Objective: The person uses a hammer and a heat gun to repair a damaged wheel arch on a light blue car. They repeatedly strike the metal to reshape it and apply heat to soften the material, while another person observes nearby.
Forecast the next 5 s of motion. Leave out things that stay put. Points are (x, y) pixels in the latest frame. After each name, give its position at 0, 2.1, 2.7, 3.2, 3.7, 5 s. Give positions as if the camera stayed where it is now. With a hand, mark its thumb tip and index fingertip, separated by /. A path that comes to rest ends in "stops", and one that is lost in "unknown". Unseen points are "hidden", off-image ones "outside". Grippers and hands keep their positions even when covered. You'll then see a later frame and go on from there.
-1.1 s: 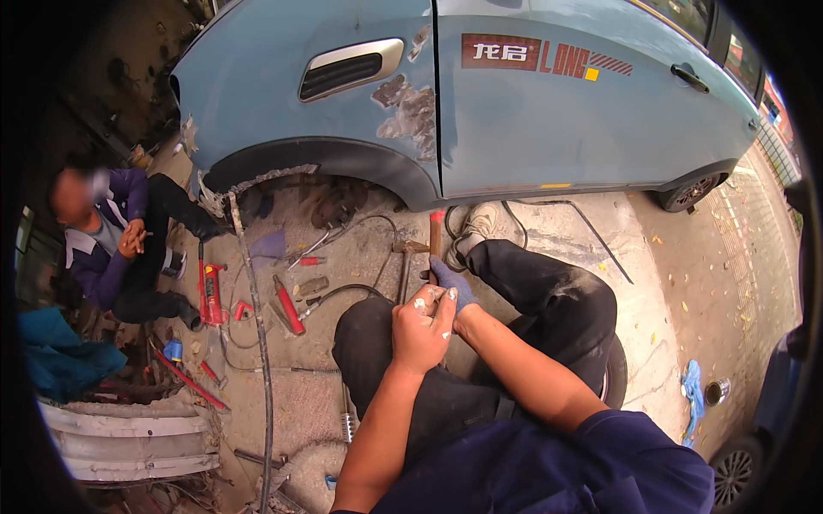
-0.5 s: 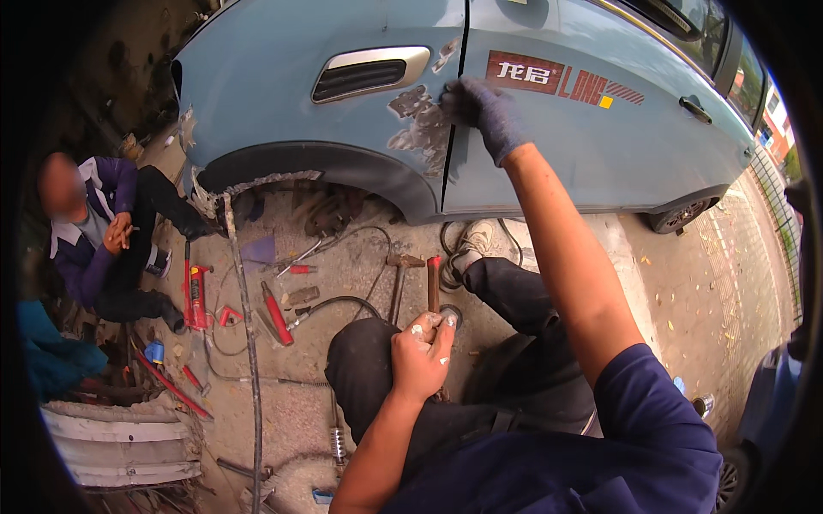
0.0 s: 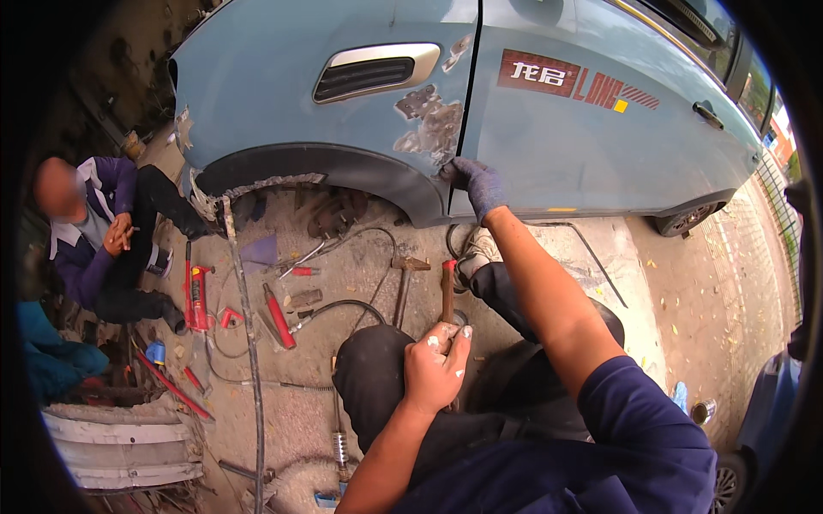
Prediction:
claw hammer with red-taped wooden handle: (447, 315) (414, 280) (461, 253) (465, 252) (457, 230) (458, 183)
left hand: (466, 330)/(462, 340) (176, 70)/(188, 86) (179, 87)/(192, 93) (190, 84)/(203, 117) (192, 111)/(190, 94) (175, 101)/(188, 111)
right hand: (459, 161)/(450, 163) (390, 289)/(402, 290) (439, 257)/(439, 271) (440, 233)/(451, 246) (436, 207)/(451, 219) (440, 163)/(447, 165)

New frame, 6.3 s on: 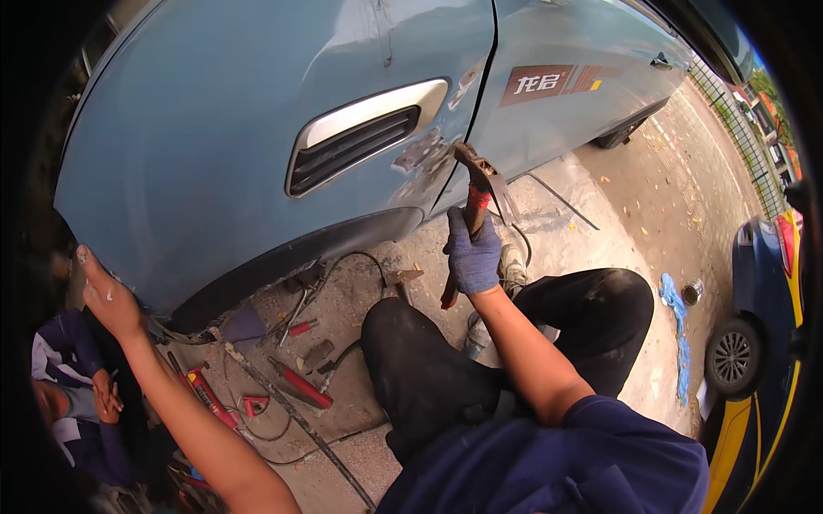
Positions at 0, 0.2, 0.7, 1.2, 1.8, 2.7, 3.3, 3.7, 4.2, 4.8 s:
claw hammer with red-taped wooden handle: (469, 229) (467, 240) (461, 238) (466, 246) (480, 242) (450, 227) (451, 226) (443, 226) (444, 236) (463, 231)
left hand: (84, 251)/(106, 242) (83, 251)/(101, 238) (82, 251)/(101, 238) (82, 252)/(95, 238) (84, 245)/(99, 233) (90, 238)/(115, 267) stops
right hand: (447, 211)/(451, 215) (446, 227)/(449, 232) (443, 224)/(449, 240) (442, 228)/(450, 246) (463, 261)/(467, 246) (420, 263)/(425, 218) (421, 261)/(429, 221) (412, 251)/(429, 214) (413, 262)/(429, 223) (428, 270)/(453, 237)

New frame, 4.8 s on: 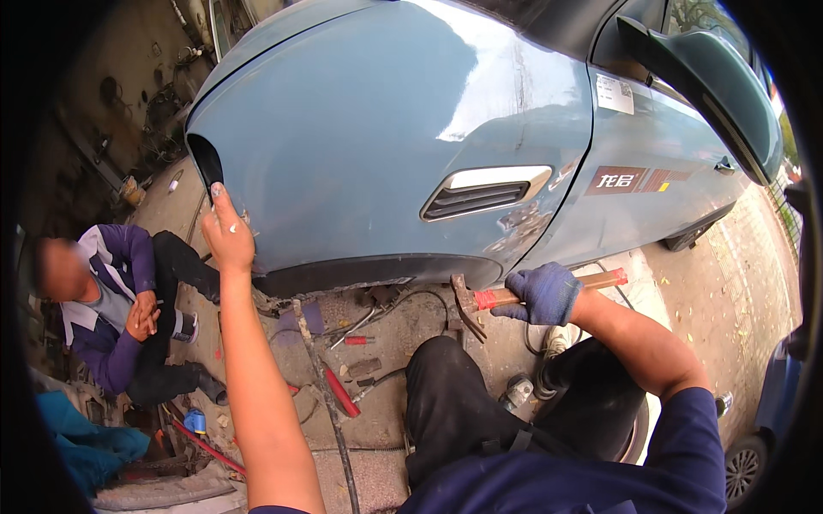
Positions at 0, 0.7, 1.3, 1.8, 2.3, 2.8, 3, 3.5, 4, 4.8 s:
claw hammer with red-taped wooden handle: (534, 290) (572, 246) (614, 249) (615, 247) (610, 247) (589, 263) (570, 275) (539, 310) (546, 327) (547, 326)
left hand: (215, 186)/(235, 216) (214, 188)/(238, 209) (423, 175)/(366, 106) (554, 207)/(572, 139) (465, 227)/(458, 160) (363, 281)/(315, 250) (348, 287)/(294, 263) (320, 285)/(270, 283) (412, 306)/(361, 287) (313, 290)/(329, 271)
right hand: (498, 315)/(523, 294) (551, 242)/(547, 226) (624, 226)/(597, 221) (625, 217)/(599, 216) (613, 221)/(594, 224) (584, 246)/(571, 243) (552, 277)/(551, 266) (513, 323)/(521, 305) (513, 340)/(527, 323) (519, 335)/(525, 321)

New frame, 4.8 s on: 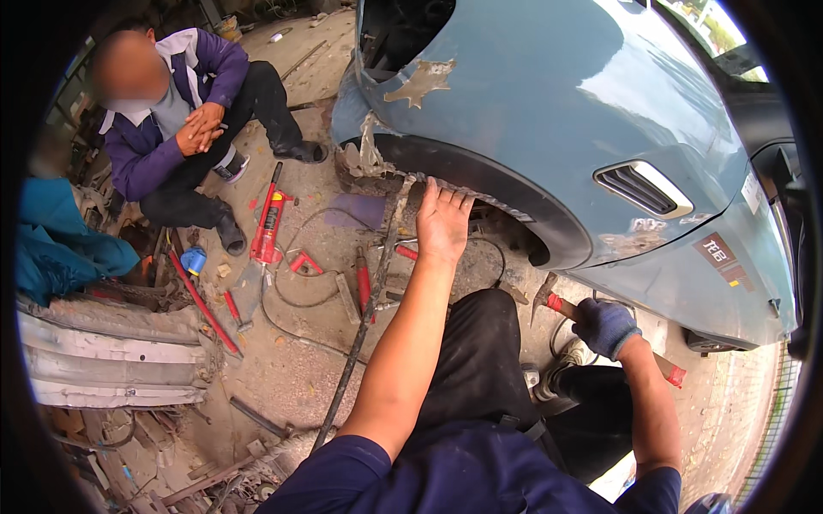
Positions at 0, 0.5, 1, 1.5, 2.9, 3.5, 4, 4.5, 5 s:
claw hammer with red-taped wooden handle: (602, 332) (589, 302) (487, 287) (449, 325) (465, 264) (471, 249) (482, 242) (508, 214) (508, 204)
long metal pry bar: (365, 321) (365, 321) (365, 321) (419, 302) (374, 469) stops
left hand: (426, 179)/(449, 171) (433, 174)/(453, 167) (409, 215)/(386, 205) (416, 206)/(424, 224) (500, 281)/(493, 280) (507, 283)/(498, 280) (527, 265)/(502, 254) (578, 225)/(543, 215) (580, 206)/(579, 203)
right hand: (576, 326)/(585, 317) (564, 302)/(572, 287) (460, 262)/(467, 263) (433, 308)/(434, 316) (432, 214)/(432, 227) (432, 217)/(431, 180) (419, 206)/(419, 178) (421, 204)/(415, 188) (416, 209)/(412, 191)

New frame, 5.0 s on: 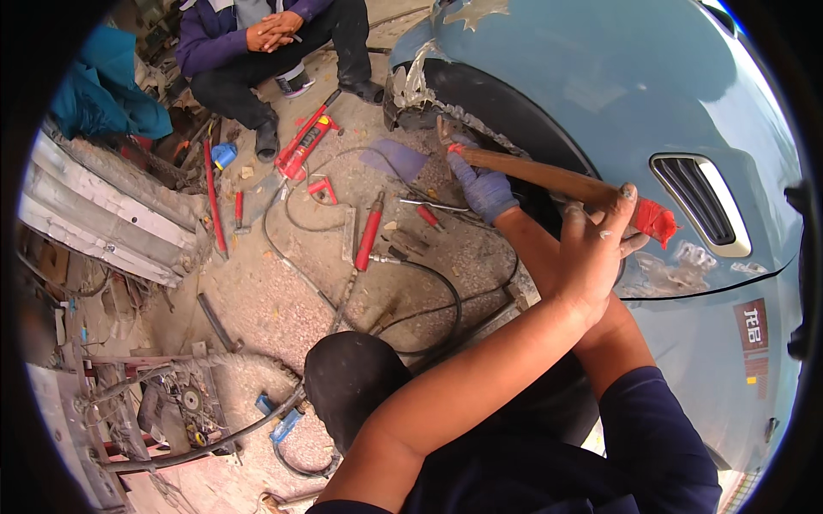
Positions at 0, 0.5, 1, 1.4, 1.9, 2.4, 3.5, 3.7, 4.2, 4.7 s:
claw hammer with red-taped wooden handle: (547, 177) (554, 163) (544, 178) (499, 223) (481, 225) (524, 208) (549, 189) (518, 216) (481, 220) (502, 226)
left hand: (627, 188)/(626, 196) (638, 152)/(652, 173) (627, 187)/(623, 204) (516, 290)/(531, 251) (490, 266)/(510, 260) (570, 222)/(584, 253) (631, 203)/(634, 217) (569, 261)/(561, 256) (488, 299)/(499, 277) (525, 273)/(529, 265)
right hand: (448, 159)/(452, 143) (443, 148)/(446, 146) (439, 147)/(443, 141) (456, 138)/(463, 127) (464, 141)/(471, 128) (449, 159)/(455, 149) (446, 145)/(456, 150) (459, 136)/(464, 133) (474, 128)/(484, 114) (465, 136)/(474, 121)

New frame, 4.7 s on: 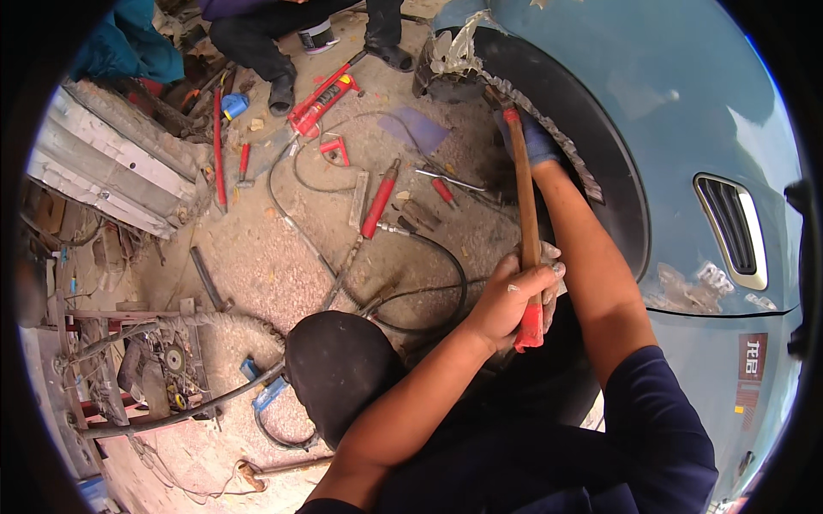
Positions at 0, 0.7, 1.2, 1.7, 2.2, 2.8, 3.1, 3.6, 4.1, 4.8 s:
claw hammer with red-taped wooden handle: (527, 212) (520, 205) (558, 190) (535, 200) (524, 203) (515, 202) (498, 221) (459, 238) (444, 224) (457, 209)
left hand: (555, 265)/(557, 257) (541, 241)/(545, 245) (596, 218)/(587, 224) (561, 254)/(551, 244) (552, 255)/(538, 252) (531, 253)/(532, 252) (500, 226)/(528, 266) (354, 196)/(371, 229) (318, 199)/(331, 216) (314, 199)/(327, 214)
right hand: (497, 115)/(507, 102) (490, 119)/(495, 94) (495, 107)/(497, 88) (518, 104)/(509, 89) (522, 99)/(492, 102) (524, 103)/(503, 106) (484, 171)/(479, 183) (468, 198)/(461, 207) (459, 183)/(452, 193) (464, 175)/(458, 187)

